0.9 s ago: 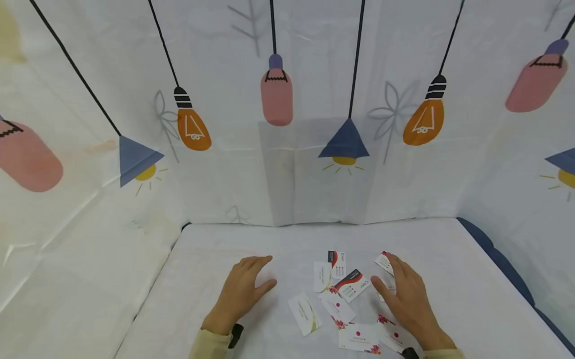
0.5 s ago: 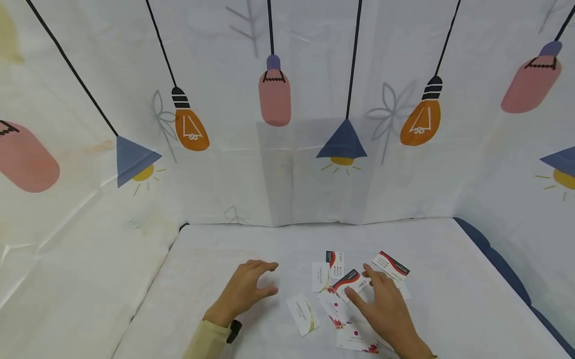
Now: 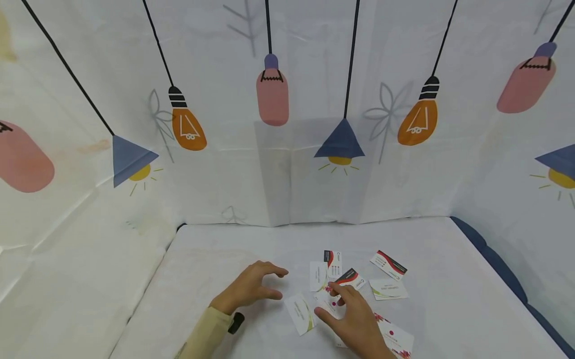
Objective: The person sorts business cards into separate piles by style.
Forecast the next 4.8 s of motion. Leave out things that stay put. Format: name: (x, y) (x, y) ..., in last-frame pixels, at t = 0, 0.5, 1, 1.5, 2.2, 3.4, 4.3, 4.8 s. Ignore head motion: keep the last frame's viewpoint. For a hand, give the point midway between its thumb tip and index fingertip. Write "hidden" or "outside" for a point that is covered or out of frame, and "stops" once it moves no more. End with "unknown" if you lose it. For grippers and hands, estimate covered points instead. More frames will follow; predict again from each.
white business card with green swoosh: (301, 313) (301, 313) (302, 313) (302, 313) (303, 310) (291, 289) (281, 271) (279, 270)
left hand: (284, 289) (291, 297) (297, 306) (298, 309) (294, 306) (281, 292) (270, 275) (269, 273)
right hand: (323, 301) (310, 319) (308, 327) (308, 329) (312, 325) (302, 300) (291, 276) (290, 273)

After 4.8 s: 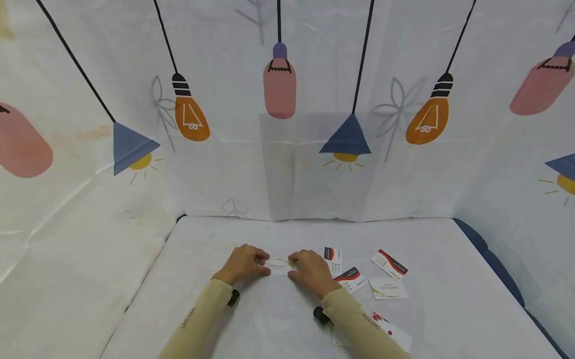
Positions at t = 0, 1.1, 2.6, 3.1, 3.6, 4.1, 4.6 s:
white business card with green swoosh: (319, 272) (319, 272) (319, 272) (317, 266) (316, 264) (315, 262) (313, 260)
left hand: (269, 269) (293, 265) (317, 261) (312, 261) (309, 261) (308, 257) (304, 252)
right hand: (290, 269) (328, 261) (319, 276) (319, 276) (318, 275) (318, 273) (323, 269)

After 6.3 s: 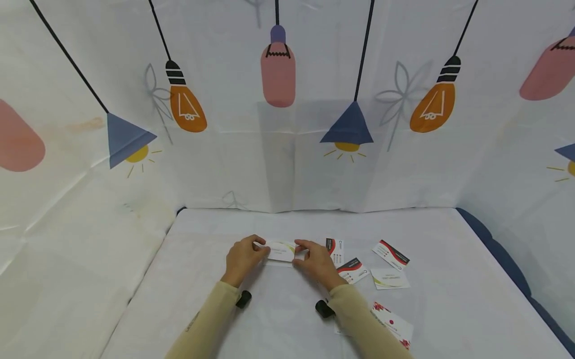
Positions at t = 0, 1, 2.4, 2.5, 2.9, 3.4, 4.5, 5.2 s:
left hand: (266, 249) (265, 258) (266, 251) (269, 248) (283, 246) (306, 251) (369, 274) (383, 282)
right hand: (294, 254) (294, 260) (294, 258) (296, 256) (307, 252) (328, 258) (402, 274) (412, 276)

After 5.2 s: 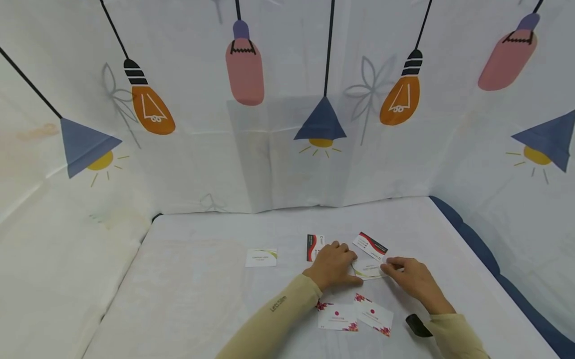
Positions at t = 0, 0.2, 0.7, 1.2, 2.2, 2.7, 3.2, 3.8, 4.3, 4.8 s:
white business card with green swoosh: (367, 269) (367, 270) (368, 270) (363, 269) (345, 262) (334, 262) (324, 259) (304, 252) (284, 251) (267, 252)
business card with red and black stripe: (370, 246) (370, 246) (370, 246) (368, 245) (357, 242) (350, 241) (352, 246) stops
left hand: (362, 274) (362, 274) (362, 274) (357, 274) (339, 268) (326, 268) (315, 265) (294, 258) (274, 257) (256, 257)
right hand: (389, 267) (389, 267) (388, 269) (383, 267) (362, 265) (351, 262) (341, 261) (318, 253) (298, 252) (281, 255)

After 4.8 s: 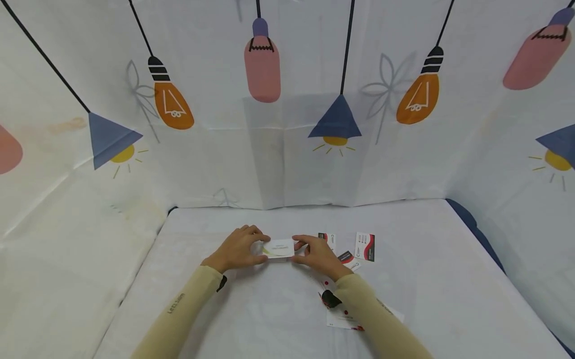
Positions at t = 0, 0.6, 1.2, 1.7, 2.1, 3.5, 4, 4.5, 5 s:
left hand: (268, 252) (260, 254) (260, 255) (261, 255) (265, 245) (318, 235) (323, 234) (327, 239) (328, 241)
right hand: (292, 252) (285, 254) (284, 256) (285, 255) (297, 244) (333, 248) (331, 252) stops

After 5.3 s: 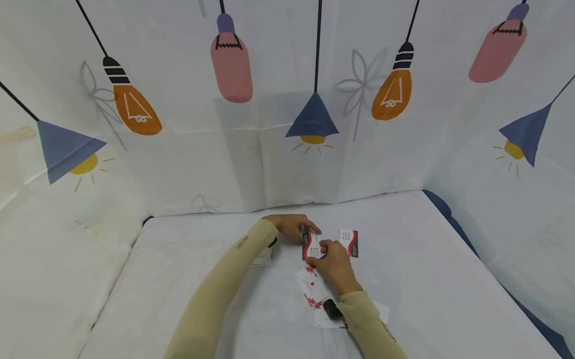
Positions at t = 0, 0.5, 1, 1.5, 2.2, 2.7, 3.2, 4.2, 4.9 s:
business card with red and black stripe: (311, 245) (311, 245) (306, 245) (301, 247) (299, 250) (297, 254) stops
left hand: (312, 241) (312, 241) (305, 241) (296, 242) (288, 247) (284, 254) (284, 255) (297, 249) (325, 248)
right hand: (315, 255) (315, 255) (312, 256) (308, 255) (308, 254) (307, 255) (308, 256) (327, 252) (354, 244)

